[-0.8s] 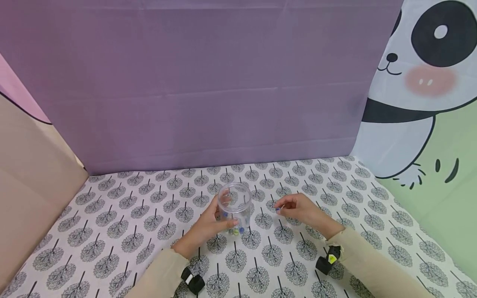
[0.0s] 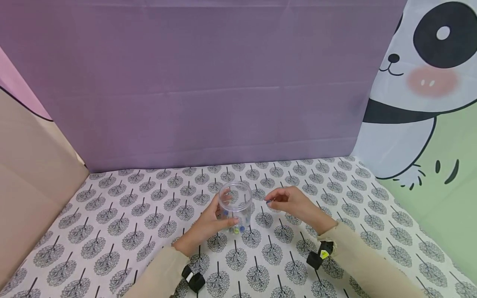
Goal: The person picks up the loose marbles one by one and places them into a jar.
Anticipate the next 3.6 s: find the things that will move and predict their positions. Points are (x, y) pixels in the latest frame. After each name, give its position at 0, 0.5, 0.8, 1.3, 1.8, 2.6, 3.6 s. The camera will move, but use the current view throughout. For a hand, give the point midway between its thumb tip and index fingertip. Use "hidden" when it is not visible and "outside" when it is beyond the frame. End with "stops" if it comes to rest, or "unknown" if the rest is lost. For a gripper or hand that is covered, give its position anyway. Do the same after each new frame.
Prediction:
small blue marble: (269, 204) (264, 200) (262, 198) (259, 196) (257, 193) (249, 194) hidden
right hand: (259, 201) (254, 197) (253, 195) (250, 194) (248, 192) (240, 193) (239, 194)

